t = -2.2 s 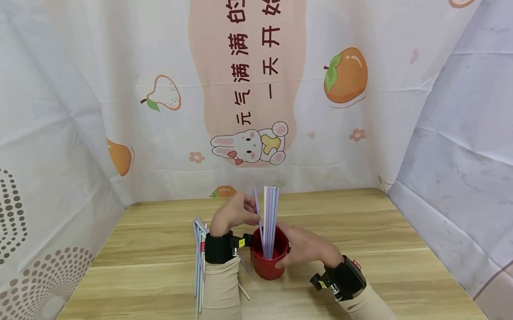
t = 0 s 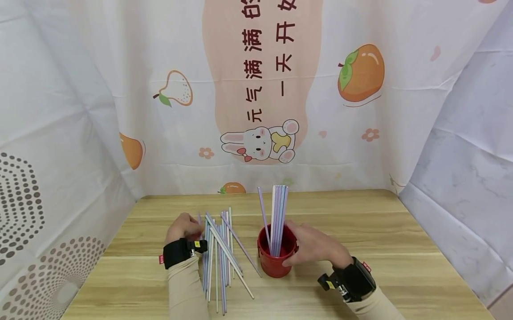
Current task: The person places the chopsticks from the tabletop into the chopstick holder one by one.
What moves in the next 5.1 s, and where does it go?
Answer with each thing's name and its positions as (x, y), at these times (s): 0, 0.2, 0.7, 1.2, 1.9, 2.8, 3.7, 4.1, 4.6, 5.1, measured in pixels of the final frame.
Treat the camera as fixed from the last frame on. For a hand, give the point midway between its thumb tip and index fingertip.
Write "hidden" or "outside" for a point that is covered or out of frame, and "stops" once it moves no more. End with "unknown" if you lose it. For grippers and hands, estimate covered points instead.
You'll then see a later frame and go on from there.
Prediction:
purple chopstick: (202, 249) (200, 242) (215, 219) (237, 203) (258, 208) (271, 221) stops
left hand: (203, 232) (201, 223) (215, 198) (237, 186) (260, 190) (274, 210) (234, 208) (214, 218) (211, 228) (207, 231)

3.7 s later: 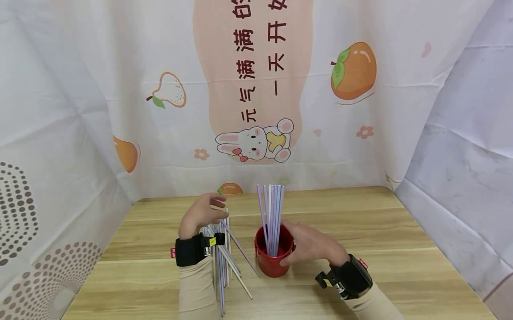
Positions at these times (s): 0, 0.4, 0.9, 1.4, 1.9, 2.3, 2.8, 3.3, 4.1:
light blue chopstick: hidden hidden hidden hidden hidden (201, 255) (199, 253) (196, 246) (214, 222)
left hand: (231, 209) (211, 219) (208, 230) (205, 233) (202, 233) (202, 234) (198, 234) (196, 231) (214, 202)

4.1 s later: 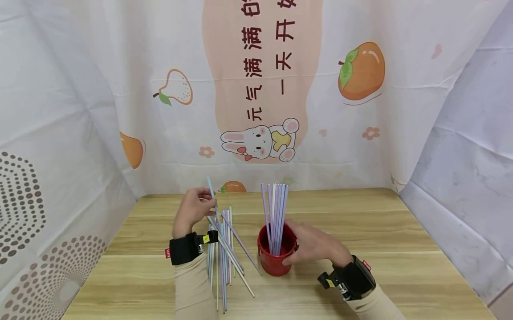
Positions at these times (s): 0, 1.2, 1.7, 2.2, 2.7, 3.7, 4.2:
light blue chopstick: (218, 220) (262, 211) (268, 218) stops
left hand: (218, 199) (267, 194) (275, 211) (276, 218) (262, 213) (233, 226) (234, 230)

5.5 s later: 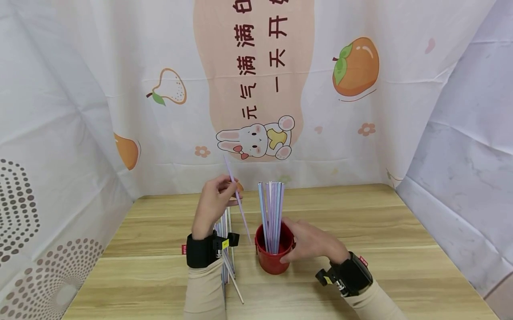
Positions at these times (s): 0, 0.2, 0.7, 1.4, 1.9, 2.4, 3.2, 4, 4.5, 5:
purple chopstick: (238, 200) (246, 199) (260, 201) (265, 216) (272, 218) (273, 218) hidden hidden hidden hidden
white chopstick: (228, 266) (228, 266) (228, 266) (228, 266) (228, 266) (228, 266) (228, 266) (225, 264) (217, 262) (216, 240)
left hand: (242, 185) (249, 184) (266, 188) (272, 213) (282, 220) (268, 215) (215, 223) (216, 239) (215, 234) (213, 213)

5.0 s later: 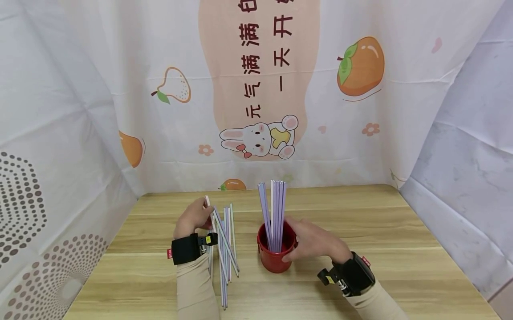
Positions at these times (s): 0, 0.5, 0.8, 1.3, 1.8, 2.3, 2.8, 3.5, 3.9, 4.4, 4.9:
white chopstick: (219, 238) (232, 220) (242, 213) (256, 202) (260, 214) stops
pale green chopstick: (225, 243) (225, 243) (225, 243) (225, 243) (225, 243) (225, 243) (225, 243) (225, 243) (226, 243) (222, 243) (219, 231)
left hand: (216, 211) (229, 190) (239, 182) (250, 173) (263, 189) (265, 200) (224, 205) (217, 220) (221, 225) (221, 223) (216, 210)

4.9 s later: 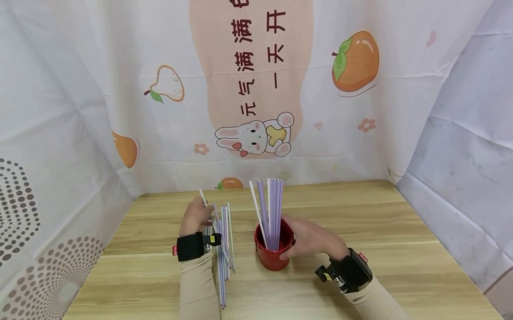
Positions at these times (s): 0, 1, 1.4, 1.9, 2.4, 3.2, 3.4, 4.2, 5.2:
pale green chopstick: (216, 230) (241, 205) (254, 203) (268, 211) (268, 216) stops
left hand: (213, 209) (240, 178) (256, 179) (276, 201) (276, 209) (253, 193) (239, 194) (220, 221) (224, 215)

